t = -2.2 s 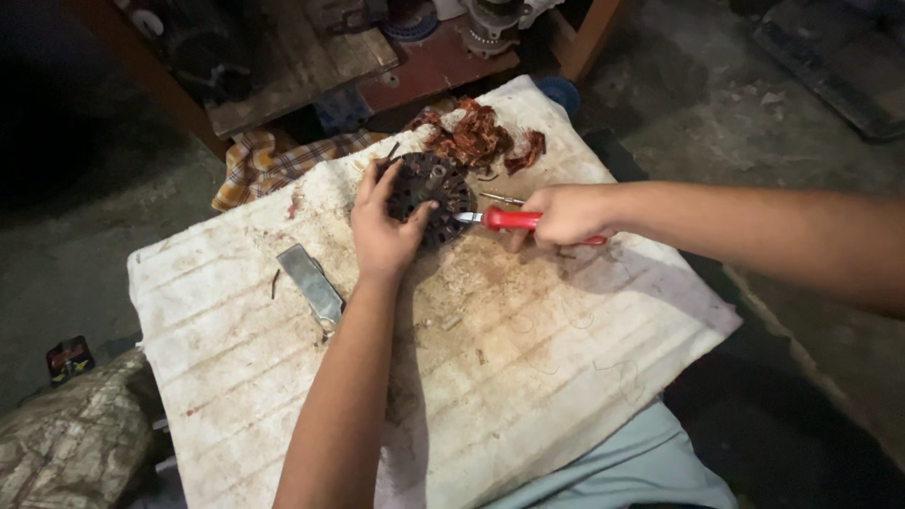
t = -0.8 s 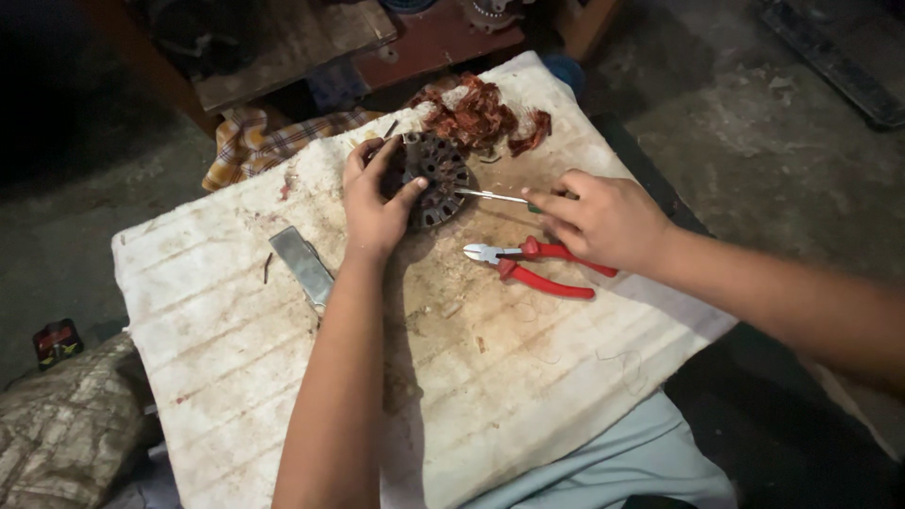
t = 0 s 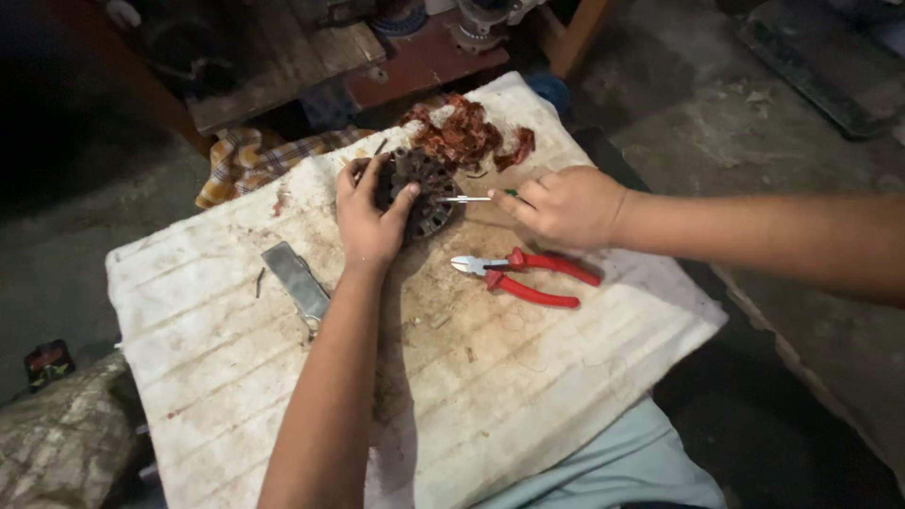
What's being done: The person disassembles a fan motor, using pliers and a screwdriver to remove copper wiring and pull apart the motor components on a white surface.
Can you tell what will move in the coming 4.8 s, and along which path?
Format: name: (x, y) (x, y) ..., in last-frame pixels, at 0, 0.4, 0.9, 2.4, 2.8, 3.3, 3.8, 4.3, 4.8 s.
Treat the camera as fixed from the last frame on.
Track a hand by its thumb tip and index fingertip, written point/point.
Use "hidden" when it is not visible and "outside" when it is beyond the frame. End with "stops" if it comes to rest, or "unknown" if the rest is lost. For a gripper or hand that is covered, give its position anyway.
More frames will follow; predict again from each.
red-handled cutting pliers: (520, 274) (520, 274) (520, 274) (520, 274) (541, 254) (511, 224) (496, 214) (499, 203) (502, 222)
green-handled screwdriver: (509, 198) (511, 211) (519, 205) (549, 180) stops
left hand: (414, 188)/(385, 157) (414, 188)/(384, 158) (420, 189)/(384, 156) (415, 196)/(382, 157) (414, 197)/(375, 149) (409, 197)/(375, 146) (409, 200)/(372, 145) (402, 201)/(359, 143) (403, 199)/(349, 147)
right hand: (538, 226)/(496, 194) (553, 258)/(500, 209) (542, 237)/(504, 206) (544, 269)/(545, 222) (543, 266)/(545, 271) (527, 246)/(505, 250) (508, 230)/(506, 227) (500, 239)/(470, 211) (513, 259)/(490, 246)

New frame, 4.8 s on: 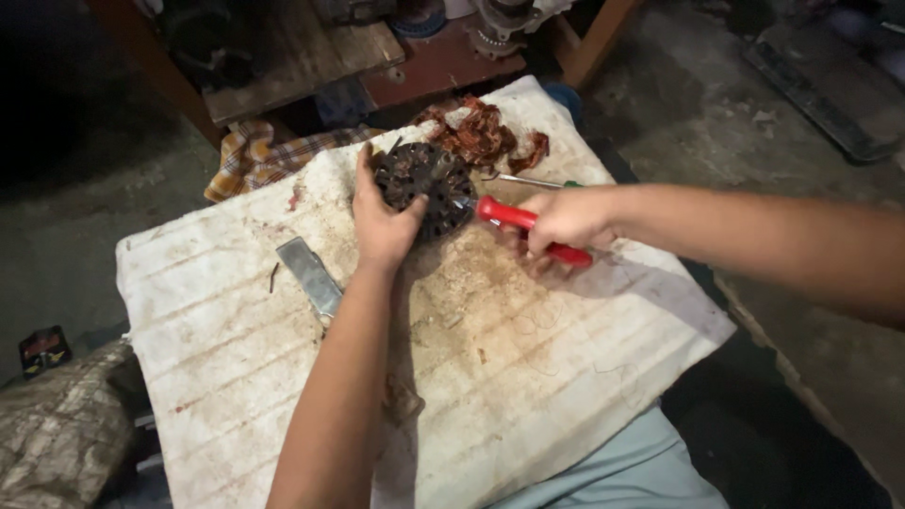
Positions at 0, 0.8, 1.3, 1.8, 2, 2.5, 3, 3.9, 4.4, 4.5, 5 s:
red-handled cutting pliers: (520, 225) (533, 205) (527, 194) (540, 220) (532, 224) (490, 271) (496, 266) (474, 269) (537, 232) (543, 212) (533, 174)
left hand: (420, 198)/(369, 143) (427, 194)/(389, 137) (422, 196)/(390, 145) (419, 195)/(392, 146) stops
right hand: (530, 262)/(506, 248) (503, 223)/(523, 229) (551, 218)/(547, 197) (549, 242)/(541, 212) (546, 247)/(518, 242) (547, 280)/(466, 253) (550, 262)/(471, 230) (475, 288)/(476, 270) (558, 276)/(523, 233) (562, 264)/(538, 214) (550, 202)/(534, 180)

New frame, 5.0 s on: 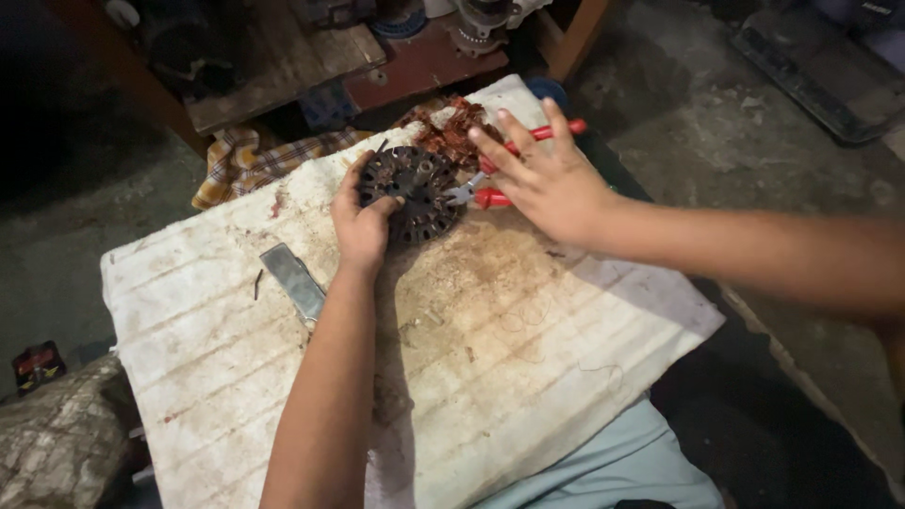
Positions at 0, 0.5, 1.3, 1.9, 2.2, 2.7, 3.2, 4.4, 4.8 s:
round dark fan motor stator: (407, 194) (413, 195) (410, 193) (413, 197) (416, 196) (407, 197) (412, 197) (397, 187) (378, 193)
red-handled cutting pliers: (512, 173) (488, 157) (493, 180) (504, 190) (509, 205) (511, 202) (510, 201) (516, 186) (519, 188)
left hand: (393, 204)/(374, 154) (359, 183)/(369, 158) (370, 177)/(371, 157) (369, 176)/(370, 159) (366, 174)/(369, 160) (340, 177)/(353, 184) (344, 176)/(351, 196) (402, 178)/(323, 180) (323, 186)/(316, 215)
right hand: (529, 200)/(512, 179) (515, 188)/(480, 163) (519, 201)/(516, 187) (522, 210)/(505, 195) (523, 218)/(512, 201) (528, 217)/(517, 199) (527, 217)/(517, 198) (531, 205)/(524, 185) (531, 208)/(527, 185)

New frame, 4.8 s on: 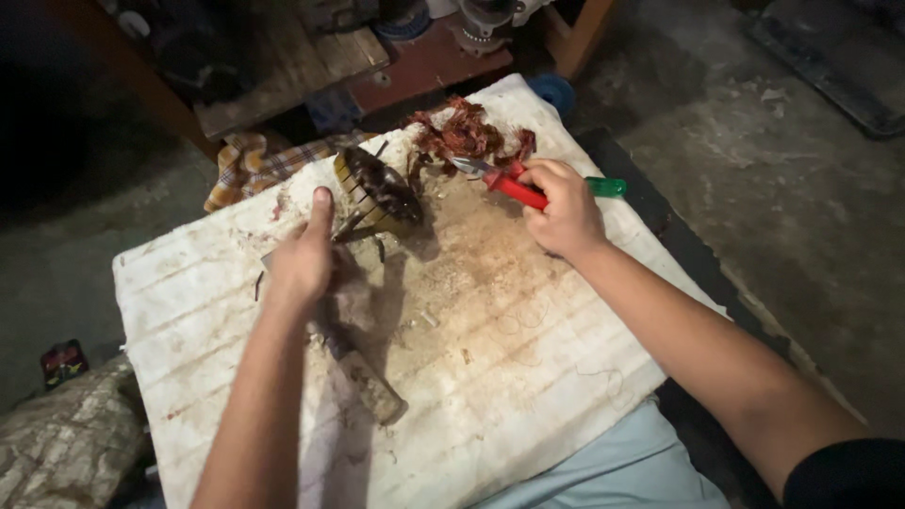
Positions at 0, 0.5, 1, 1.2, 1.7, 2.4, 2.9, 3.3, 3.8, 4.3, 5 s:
round dark fan motor stator: (378, 192) (383, 195) (384, 197) (387, 201) (388, 200) (373, 197) (383, 198) (379, 202) stops
red-handled cutting pliers: (518, 184) (518, 185) (514, 186) (509, 191) (467, 203) (459, 173) (507, 158) (497, 224) (475, 267) (469, 259) (472, 230)
left hand: (321, 186)/(319, 215) (420, 254)/(347, 135) (418, 245)/(344, 151) (419, 243)/(349, 159) (420, 238)/(351, 159) (348, 183)/(309, 159) (352, 183)/(353, 163) (349, 172)/(346, 158) (371, 188)/(358, 164) (367, 200)/(362, 162) (379, 199)/(359, 158)
right hand: (530, 204)/(525, 181) (532, 203)/(524, 184) (528, 208)/(522, 188) (526, 214)/(514, 195) (502, 249)/(477, 212) (492, 207)/(474, 181) (495, 236)/(494, 148) (471, 257)/(470, 225) (498, 282)/(452, 270) (524, 259)/(443, 282) (500, 216)/(473, 263)

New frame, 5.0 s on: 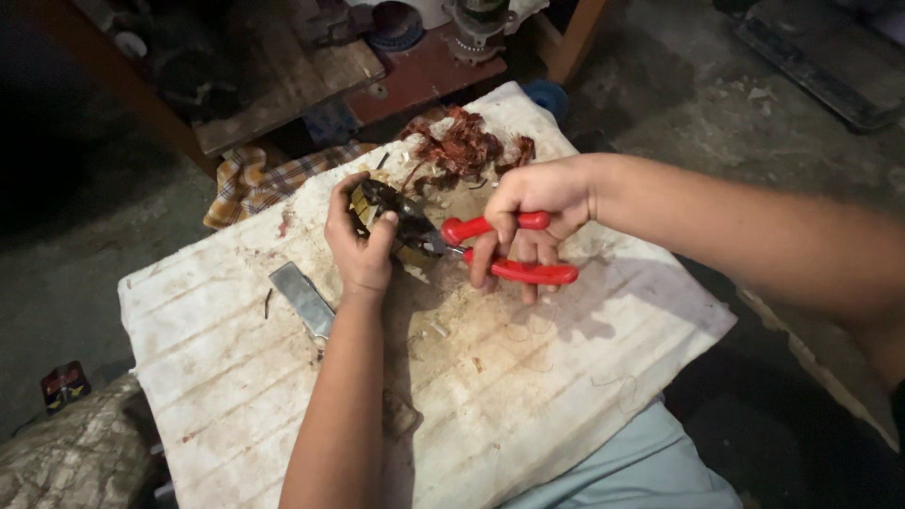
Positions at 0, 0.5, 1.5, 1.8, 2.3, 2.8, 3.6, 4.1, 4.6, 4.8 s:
round dark fan motor stator: (394, 222) (373, 208) (382, 211) (385, 211) (379, 207) (375, 207) (378, 199) (373, 206) stops
red-handled cutting pliers: (488, 247) (492, 226) (508, 322) (508, 322) (508, 322) (508, 322) (508, 322) (508, 322) (508, 319) (504, 272)
green-handled screwdriver: (567, 193) (567, 193) (565, 190) (510, 239) (492, 235) (466, 256) (472, 257) (514, 233) (509, 222) (509, 222)
left hand: (389, 216)/(367, 174) (395, 207)/(329, 177) (377, 197)/(345, 172) (376, 198)/(344, 171) (373, 193)/(340, 170) (387, 194)/(336, 168) (383, 193)/(334, 170) (376, 189)/(329, 170) stops
right hand: (514, 231)/(487, 277) (516, 258)/(491, 252) (580, 200)/(586, 189) (521, 255)/(522, 239) (491, 241)/(499, 238) (460, 263)/(454, 263) (466, 267)/(458, 265) (523, 249)/(516, 233) (527, 359)/(522, 306) (519, 305)/(493, 291)

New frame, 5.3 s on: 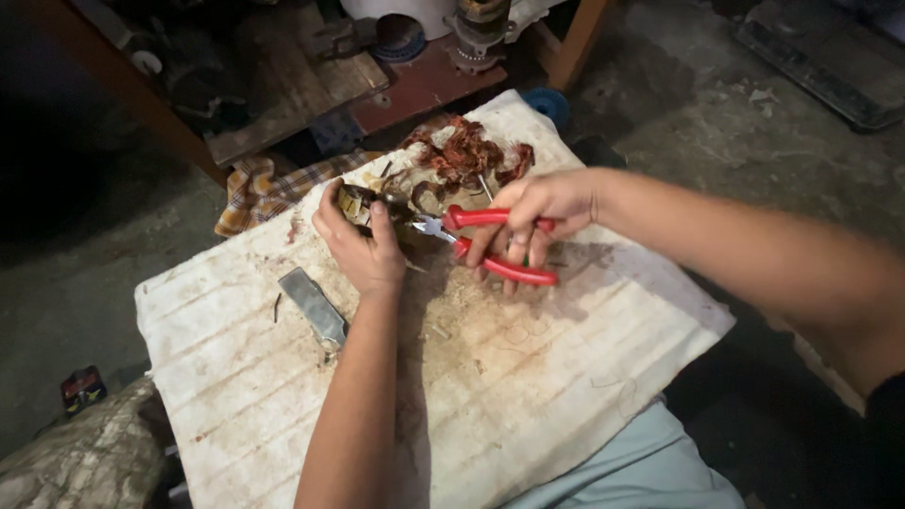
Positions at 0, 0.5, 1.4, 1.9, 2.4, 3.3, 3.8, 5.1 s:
red-handled cutting pliers: (485, 239) (479, 228) (478, 220) (485, 222) (479, 221) (480, 229) (478, 237) (477, 252)
left hand: (378, 201)/(336, 182) (381, 204)/(336, 181) (380, 202)/(336, 181) (378, 205)/(335, 182) (376, 201)/(334, 181) (398, 207)/(332, 180) (374, 209)/(330, 182) (371, 204)/(327, 183)
right hand: (517, 235)/(474, 263) (484, 228)/(463, 243) (517, 246)/(472, 199) (532, 253)/(494, 184) (524, 256)/(485, 223) (517, 260)/(489, 194) (506, 275)/(480, 236) (502, 284)/(479, 280)

